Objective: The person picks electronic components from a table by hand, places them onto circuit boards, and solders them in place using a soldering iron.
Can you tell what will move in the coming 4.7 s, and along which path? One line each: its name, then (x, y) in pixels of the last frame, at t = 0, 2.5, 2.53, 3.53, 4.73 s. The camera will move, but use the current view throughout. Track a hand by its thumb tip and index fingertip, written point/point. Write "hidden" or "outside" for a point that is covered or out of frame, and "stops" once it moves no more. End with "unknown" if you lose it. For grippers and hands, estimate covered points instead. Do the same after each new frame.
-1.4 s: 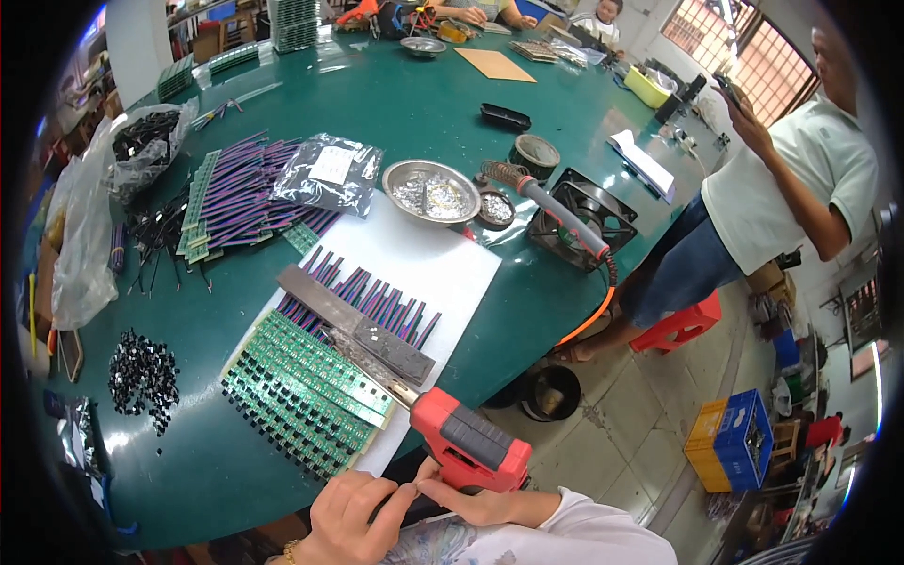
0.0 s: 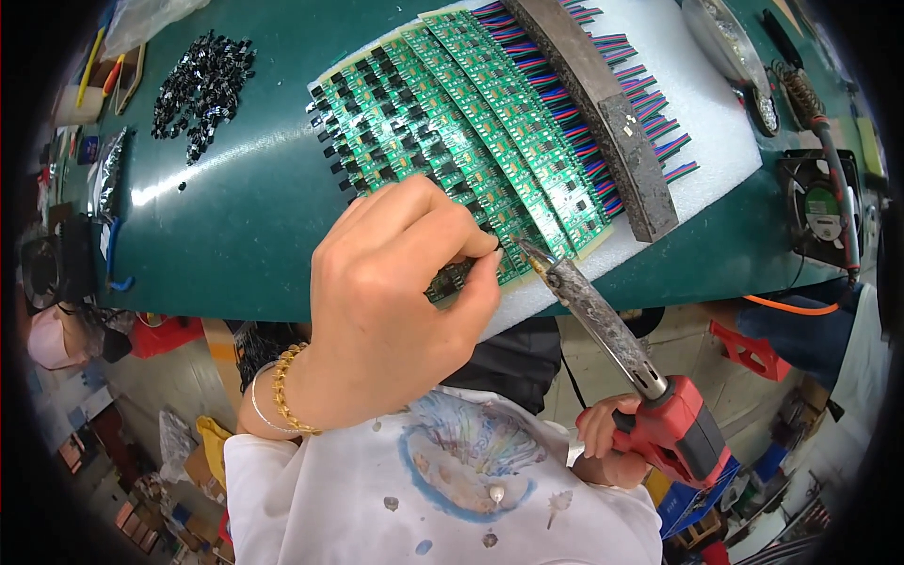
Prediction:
red soldering gun: (670, 421) (669, 411) (669, 411) (690, 384) (698, 367)
left hand: (465, 254)/(467, 245) (455, 262)/(450, 257) (444, 269)/(438, 265) (219, 146)/(211, 146) (509, 396)/(531, 381)
right hand: (635, 473)/(626, 404) (613, 452)/(595, 410) (620, 453)/(600, 397) (650, 444)/(644, 340) (553, 390)/(629, 317)

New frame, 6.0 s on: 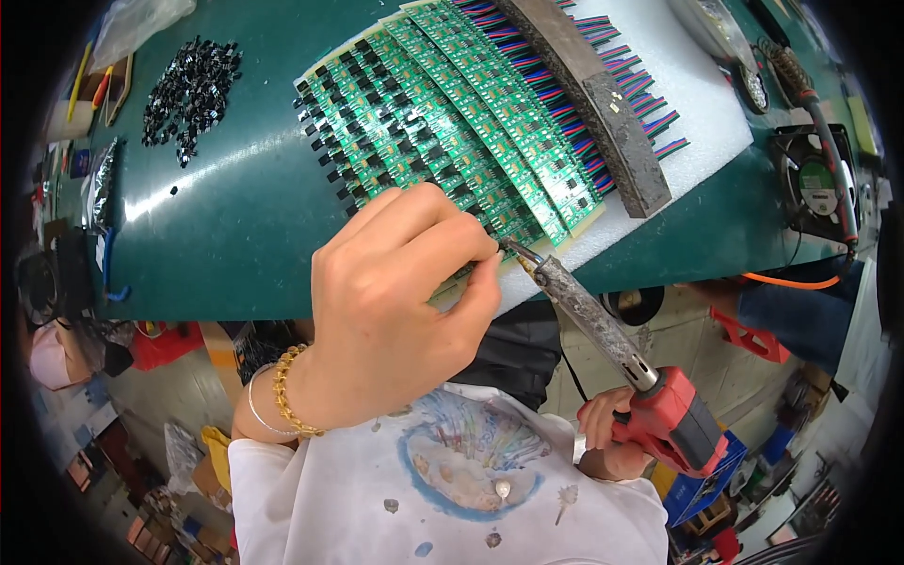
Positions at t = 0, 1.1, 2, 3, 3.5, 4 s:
red soldering gun: (670, 414) (673, 416) (699, 413) hidden (802, 285) (703, 206)
right hand: (610, 444)/(608, 439) (607, 448)/(605, 437) (624, 429)/(620, 410) unknown

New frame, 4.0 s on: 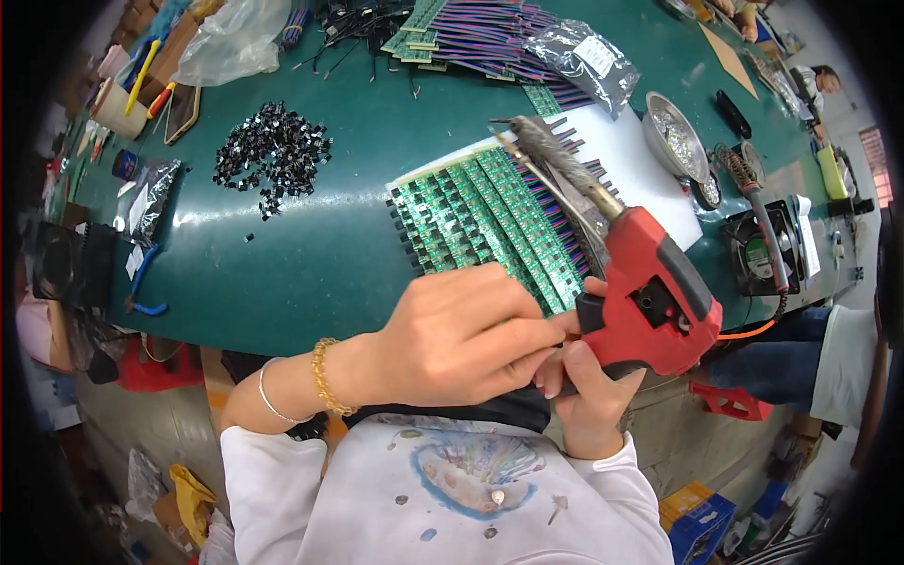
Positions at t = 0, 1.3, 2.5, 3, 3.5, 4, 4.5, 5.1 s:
red soldering gun: (647, 290) (646, 312) (669, 307) (668, 307) (666, 306) (668, 306) (681, 304) (655, 299)
small black electronic component: hidden (546, 357) hidden (508, 251) (520, 272) (531, 296) (460, 179) (457, 182)
left hand: (530, 336)/(548, 325) (500, 370)/(532, 347) unknown
right hand: (572, 338)/(592, 275) (549, 354)/(584, 290) (597, 339)/(610, 290) (597, 335)/(612, 286) (591, 337)/(612, 284) (593, 335)/(612, 282) (635, 351)/(630, 288) (657, 356)/(607, 305)

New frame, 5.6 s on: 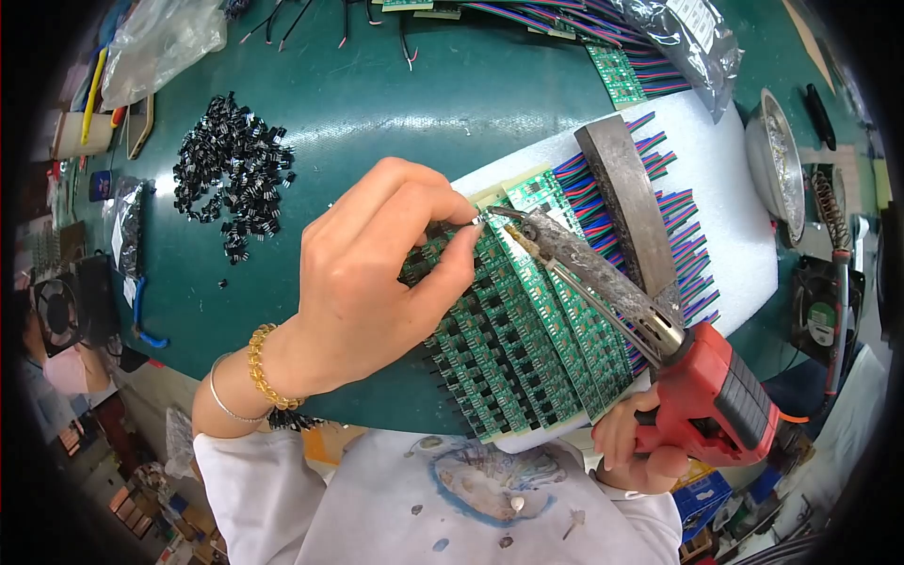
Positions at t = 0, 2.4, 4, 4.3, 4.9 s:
right hand: (683, 476)/(636, 389) (664, 470)/(631, 384) (667, 464)/(642, 359) (673, 459)/(642, 359) (686, 444)/(662, 342)

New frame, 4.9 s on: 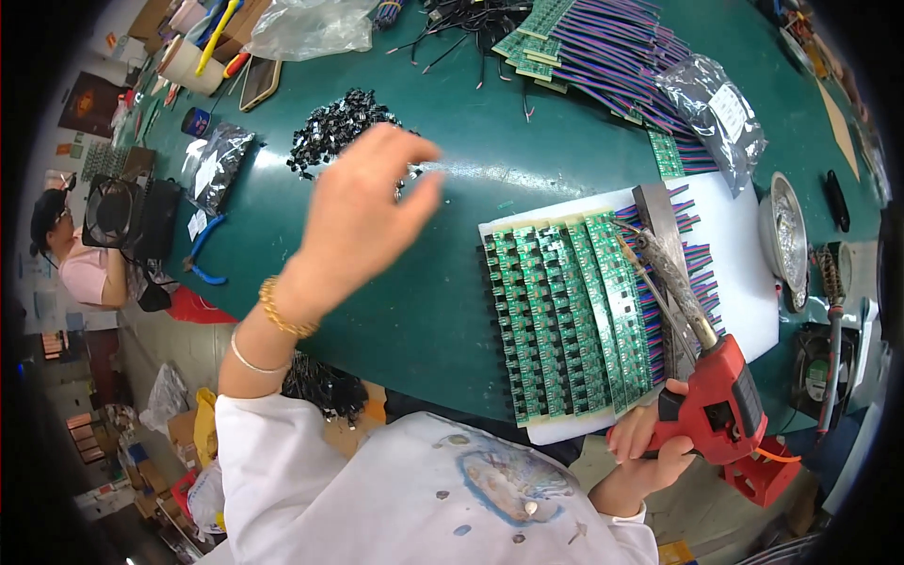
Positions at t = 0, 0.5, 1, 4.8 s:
red soldering gun: (715, 395) (714, 393) (697, 394) (699, 425)
small black electronic component: hidden hidden (610, 450) (559, 249)
left hand: (433, 179)/(430, 163) (404, 174)/(399, 173) (565, 455)/(598, 441) (534, 250)/(543, 244)
right hand: (690, 448)/(674, 369) (679, 442)/(664, 367) (607, 447)/(636, 370) (650, 492)/(645, 411)

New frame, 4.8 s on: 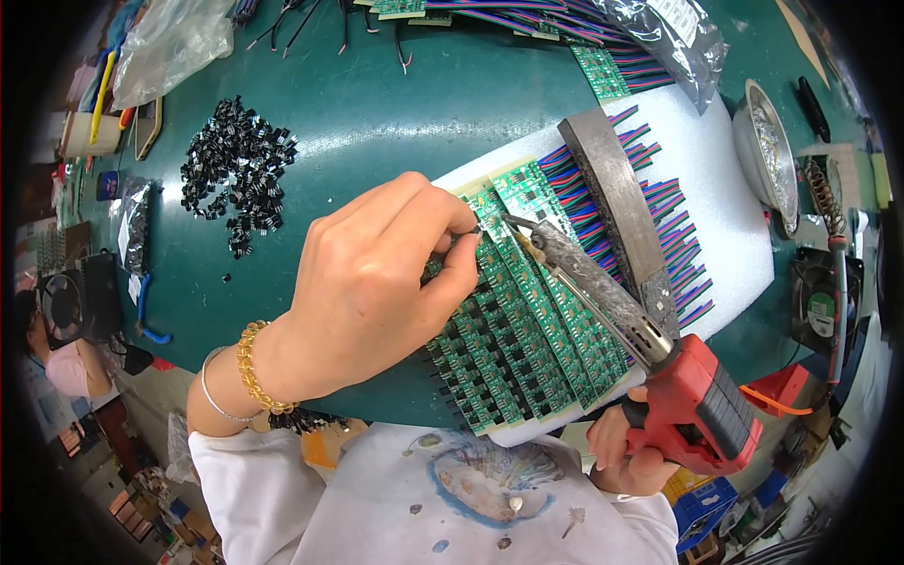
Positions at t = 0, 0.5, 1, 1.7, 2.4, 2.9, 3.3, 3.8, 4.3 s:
red soldering gun: (695, 398) (696, 399) (688, 393) (710, 388) (708, 394) (700, 386) (705, 388) (712, 411) (695, 411)
small black electronic component: hidden hidden hidden hidden hidden (581, 444) (579, 430) (486, 249) (484, 246)
left hand: (451, 233)/(457, 226) (450, 234)/(456, 227) (452, 234)/(459, 226) (286, 162)/(278, 151) (287, 141)/(279, 135) (530, 475)/(559, 451) (528, 465)/(558, 441) (462, 270)/(467, 262) (460, 251)/(467, 246)
right hand: (646, 481)/(631, 385) (650, 483)/(635, 382) (653, 465)/(631, 371) (678, 453)/(659, 361) (667, 459)/(650, 366) (591, 439)/(638, 354) (584, 426)/(632, 365) (623, 453)/(657, 380) (652, 477)/(642, 391)

